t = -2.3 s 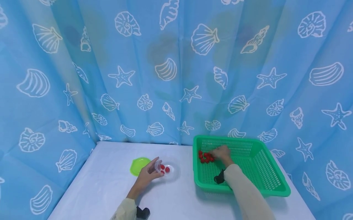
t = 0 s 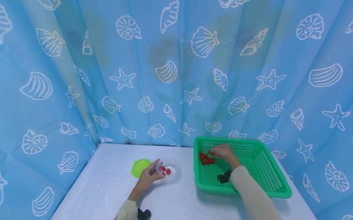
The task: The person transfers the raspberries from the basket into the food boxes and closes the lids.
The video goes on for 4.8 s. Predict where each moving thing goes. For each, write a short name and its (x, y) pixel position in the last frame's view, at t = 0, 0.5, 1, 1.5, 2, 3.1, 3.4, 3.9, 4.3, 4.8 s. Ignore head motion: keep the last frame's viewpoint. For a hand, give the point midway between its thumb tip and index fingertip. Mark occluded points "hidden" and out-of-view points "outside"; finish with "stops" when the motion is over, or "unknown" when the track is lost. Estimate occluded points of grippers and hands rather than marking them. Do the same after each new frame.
red raspberry: (210, 153) (207, 148) (196, 143) (176, 147) (162, 157) hidden hidden (173, 172) stops
right hand: (212, 149) (209, 143) (198, 140) (180, 143) (167, 153) (165, 168) (165, 169) (176, 148) (199, 142) (210, 152)

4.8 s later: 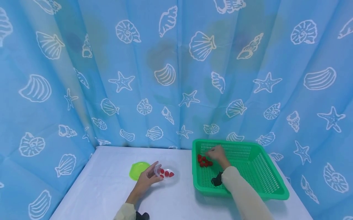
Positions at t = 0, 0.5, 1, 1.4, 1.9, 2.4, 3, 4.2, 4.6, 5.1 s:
red raspberry: (204, 158) (204, 158) (204, 158) (203, 157) (204, 156) (208, 154) (208, 152) (189, 142) (176, 147) (165, 159)
right hand: (208, 154) (209, 156) (208, 156) (207, 156) (207, 156) (210, 151) (210, 149) (192, 140) (180, 145) (169, 156)

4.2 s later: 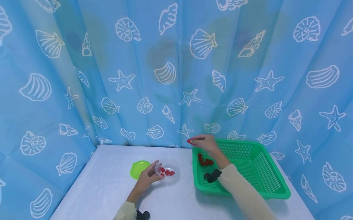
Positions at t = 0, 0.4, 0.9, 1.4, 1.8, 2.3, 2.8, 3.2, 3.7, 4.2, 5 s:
red raspberry: (189, 141) (176, 146) (165, 158) (161, 167) (162, 169) (161, 169) (162, 171) stops
right hand: (193, 139) (180, 144) (170, 155) (165, 163) (164, 166) (164, 168) (164, 163) (177, 142) (199, 141) (205, 149) (205, 150)

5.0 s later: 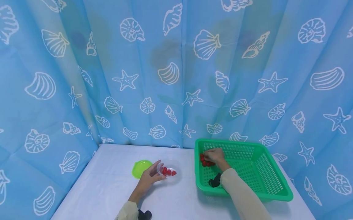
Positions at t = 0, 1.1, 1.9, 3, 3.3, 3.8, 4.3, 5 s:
red raspberry: (202, 156) (202, 154) (202, 148) (194, 141) (185, 143) (173, 150) (169, 158) (167, 163)
right hand: (206, 151) (204, 151) (205, 144) (196, 139) (187, 140) (174, 147) (171, 155) (169, 160)

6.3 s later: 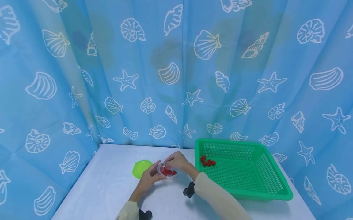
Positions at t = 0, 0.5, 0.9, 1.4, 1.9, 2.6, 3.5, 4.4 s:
right hand: (168, 161) (180, 142) (199, 139) (210, 147) (208, 151) (207, 153) stops

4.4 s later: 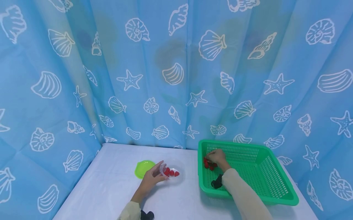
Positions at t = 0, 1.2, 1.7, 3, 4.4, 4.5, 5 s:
red raspberry: (207, 158) (209, 150) (205, 146) (173, 151) (173, 161) stops
right hand: (208, 155) (211, 145) (207, 144) (176, 149) (175, 159) stops

